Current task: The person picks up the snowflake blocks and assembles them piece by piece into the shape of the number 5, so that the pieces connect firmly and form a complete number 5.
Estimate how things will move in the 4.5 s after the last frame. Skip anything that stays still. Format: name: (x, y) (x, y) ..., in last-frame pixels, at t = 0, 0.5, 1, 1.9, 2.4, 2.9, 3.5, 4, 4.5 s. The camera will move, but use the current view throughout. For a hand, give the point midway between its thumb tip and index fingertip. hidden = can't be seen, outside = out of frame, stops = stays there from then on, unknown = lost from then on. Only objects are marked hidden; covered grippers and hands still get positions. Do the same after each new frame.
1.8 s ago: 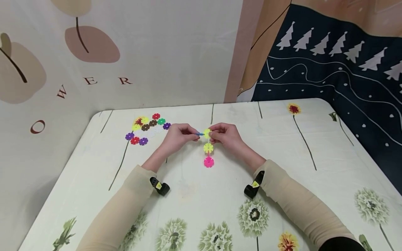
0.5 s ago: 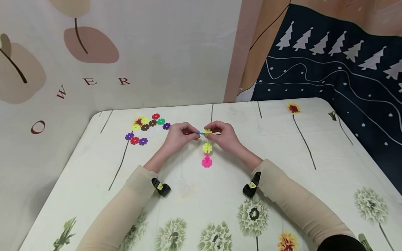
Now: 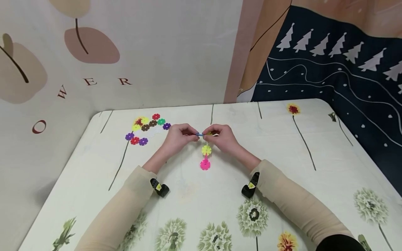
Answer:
dark purple snowflake block: (166, 126) (166, 126) (168, 126) (171, 134) (186, 137) (193, 138) (194, 142) stops
left hand: (192, 136) (166, 127) (163, 126) (166, 131) (180, 133) (187, 135) (189, 138) stops

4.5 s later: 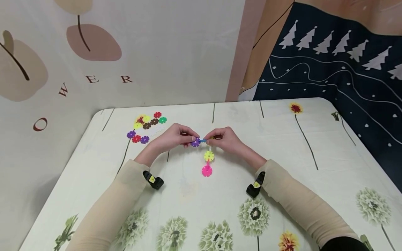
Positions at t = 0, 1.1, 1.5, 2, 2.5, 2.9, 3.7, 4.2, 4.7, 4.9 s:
snowflake block chain with pink and yellow pieces: (209, 155) (210, 153) (210, 153) (210, 153) (211, 154) (213, 155) (218, 153) stops
blue snowflake block: (203, 141) (206, 138) (204, 137) (205, 137) (205, 139) (208, 140) (212, 138) stops
dark purple snowflake block: (196, 142) (199, 138) (198, 137) (198, 137) (199, 138) (201, 139) (206, 138) stops
white snowflake block: hidden hidden hidden hidden hidden hidden hidden (161, 131) (172, 136) (180, 138)
left hand: (191, 139) (190, 135) (189, 135) (189, 135) (189, 136) (172, 133) (155, 127) (157, 131) (166, 134) (173, 137)

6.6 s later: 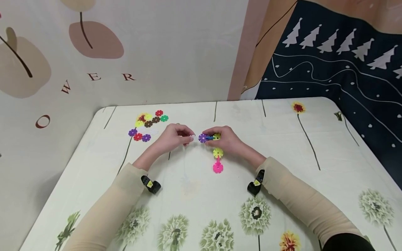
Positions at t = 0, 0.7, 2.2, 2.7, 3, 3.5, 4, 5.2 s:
dark purple snowflake block: (203, 138) (202, 140) (204, 138) (204, 142) (204, 142) (205, 142) hidden (207, 145)
white snowflake block: hidden hidden hidden hidden hidden (154, 131) (164, 133) (192, 142)
purple snowflake block: (146, 137) (146, 137) (146, 137) (146, 137) (146, 137) (146, 137) (153, 143) (151, 142)
left hand: (188, 138) (190, 140) (188, 139) (171, 135) (150, 130) (149, 131) (158, 131) (187, 140)

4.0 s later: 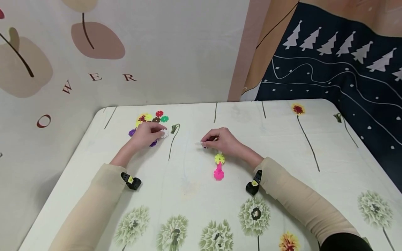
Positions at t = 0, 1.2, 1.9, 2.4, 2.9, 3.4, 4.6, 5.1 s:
white snowflake block: (164, 134) (192, 143) (193, 143) (193, 143) (195, 141) (195, 144) (195, 145) (193, 132)
left hand: (158, 131) (188, 141) (189, 141) (190, 141) (190, 139) (191, 142) (191, 142) (187, 131)

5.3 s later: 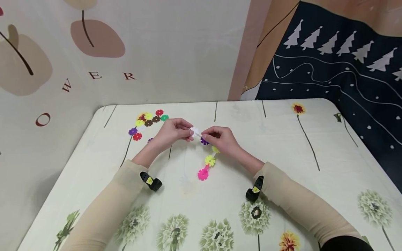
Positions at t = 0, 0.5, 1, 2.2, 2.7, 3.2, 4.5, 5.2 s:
snowflake block chain with pink and yellow pieces: (211, 158) (213, 159) (211, 160) (203, 154) (201, 154) (200, 155) stops
blue snowflake block: hidden (215, 151) (215, 154) (210, 150) (208, 152) (207, 152) (205, 153) (205, 156)
dark purple snowflake block: (205, 141) (210, 146) (211, 147) (210, 143) (208, 145) (206, 145) (204, 145) (205, 148)
white snowflake block: (200, 135) (206, 139) (209, 140) (211, 136) (208, 138) (206, 138) (204, 138) (203, 142)
white snowflake block: (195, 132) (202, 135) (204, 133) (211, 129) (206, 131) (204, 131) (202, 131) (202, 134)
purple snowflake block: (150, 140) (150, 140) hidden (156, 142) (168, 139) (187, 137) (196, 132) (196, 135)
left hand: (187, 130) (192, 133) (181, 132) (149, 143) (160, 138) (180, 135) (189, 133) (190, 135)
right hand: (197, 136) (197, 132) (198, 131) (208, 127) (203, 129) (201, 128) (199, 130) (198, 133)

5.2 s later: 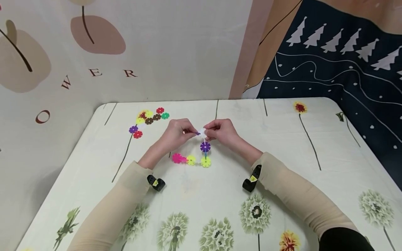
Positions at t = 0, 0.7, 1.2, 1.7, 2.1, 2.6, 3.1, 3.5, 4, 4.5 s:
purple snowflake block: (133, 129) (133, 129) (133, 129) (133, 129) (133, 129) (134, 128) (134, 128) (132, 129) (142, 131) (167, 132)
left hand: (191, 134) (190, 132) (189, 131) (188, 131) (175, 129) (130, 126) (127, 129) (127, 130) (136, 129) (161, 130)

